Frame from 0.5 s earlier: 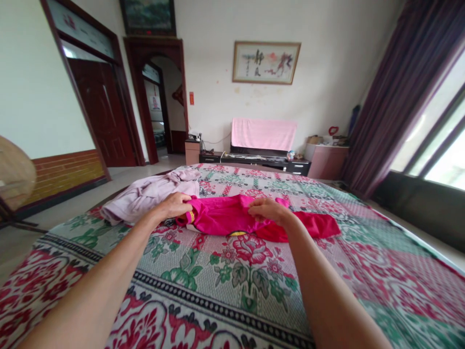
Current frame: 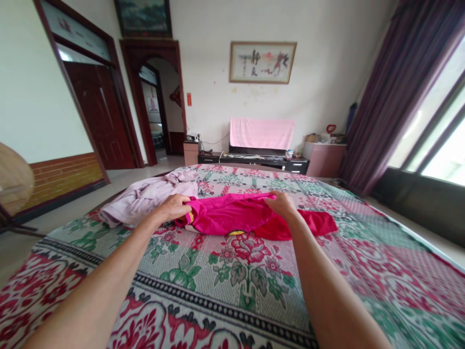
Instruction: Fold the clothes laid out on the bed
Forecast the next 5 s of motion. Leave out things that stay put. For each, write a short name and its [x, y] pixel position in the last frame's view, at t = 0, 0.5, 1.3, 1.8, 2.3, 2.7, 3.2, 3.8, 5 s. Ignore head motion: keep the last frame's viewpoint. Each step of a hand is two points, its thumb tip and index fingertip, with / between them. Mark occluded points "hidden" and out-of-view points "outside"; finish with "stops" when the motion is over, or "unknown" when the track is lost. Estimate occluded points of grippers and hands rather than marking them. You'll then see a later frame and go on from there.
magenta T-shirt with yellow cartoon print: [227, 213] [230, 202] [234, 204] [228, 213] [228, 207] [235, 219] [243, 210] [185, 155] [158, 182]
left hand: [188, 208]/[187, 212] [179, 191]/[183, 188] [165, 182]/[166, 182] [186, 211]/[186, 196] [186, 201]/[187, 206] [198, 222]/[201, 217] [210, 229]/[209, 228] [151, 171]/[149, 166] [153, 194]/[152, 192]
right hand: [269, 199]/[270, 194] [293, 179]/[290, 175] [323, 164]/[318, 160] unknown

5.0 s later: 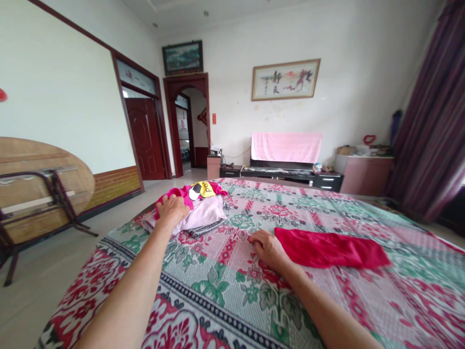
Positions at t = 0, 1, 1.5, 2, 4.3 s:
red T-shirt with printed lettering: [328, 249] [328, 246] [307, 247] [293, 245] [267, 229]
left hand: [186, 206]/[184, 203] [236, 235]/[240, 236] [245, 238]/[246, 225] [245, 233]/[246, 228] [229, 215]/[225, 218]
right hand: [258, 242]/[249, 244] [281, 228]/[277, 228] [268, 221]/[261, 218] [305, 235]/[306, 234] [326, 213]/[324, 207]

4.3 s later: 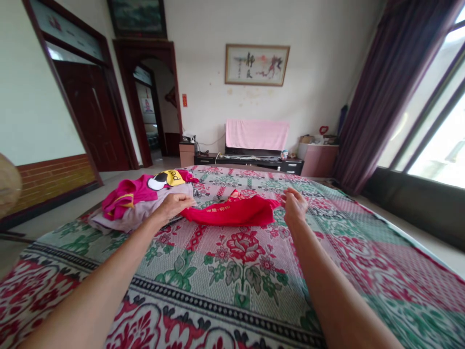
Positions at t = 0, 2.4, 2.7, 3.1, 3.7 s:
red T-shirt with printed lettering: [234, 211] [236, 198] [235, 220] [233, 220] [237, 219]
left hand: [197, 202]/[194, 205] [186, 210]/[184, 215] [181, 225]/[183, 230] [178, 227]/[183, 221] [197, 236]/[194, 225]
right hand: [286, 193]/[284, 187] [301, 192]/[298, 187] [289, 222]/[283, 219] [285, 221]/[278, 220] [244, 239]/[236, 224]

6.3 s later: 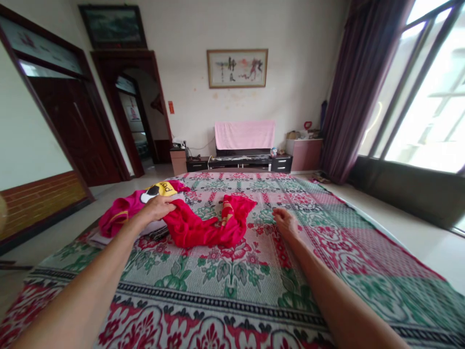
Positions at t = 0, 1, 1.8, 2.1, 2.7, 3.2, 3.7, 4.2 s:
red T-shirt with printed lettering: [207, 227] [217, 240] [147, 197] [149, 201] stops
left hand: [173, 205]/[175, 207] [186, 233]/[188, 230] [147, 214]/[145, 212] [152, 218]/[145, 219] [193, 233]/[197, 232] stops

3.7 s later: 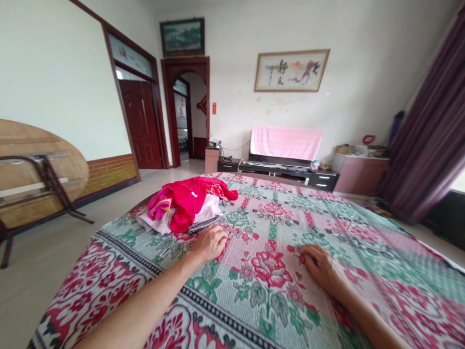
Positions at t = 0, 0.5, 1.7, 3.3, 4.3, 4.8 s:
red T-shirt with printed lettering: [193, 197] [193, 197] [192, 193] hidden [216, 231] [247, 227]
left hand: [225, 238]/[228, 240] [224, 238]/[226, 241] [200, 218]/[202, 207] unknown
right hand: [306, 255]/[299, 254] [305, 254]/[299, 254] [305, 254]/[299, 253] [270, 270]/[266, 258] [237, 282]/[225, 256] [299, 229]/[296, 216]

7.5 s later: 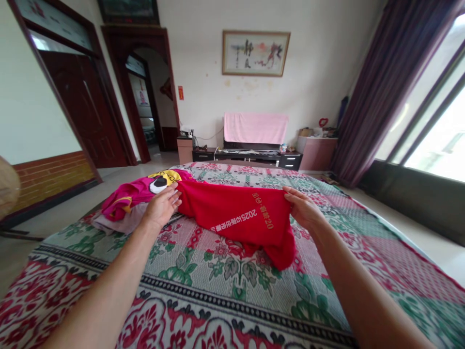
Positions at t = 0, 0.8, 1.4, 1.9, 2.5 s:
red T-shirt with printed lettering: [238, 215] [254, 214] [263, 213] [261, 217] [242, 215]
left hand: [175, 191]/[176, 185] [196, 210]/[197, 200] [199, 215]/[204, 205] [206, 207]/[213, 206] [194, 188]/[194, 182]

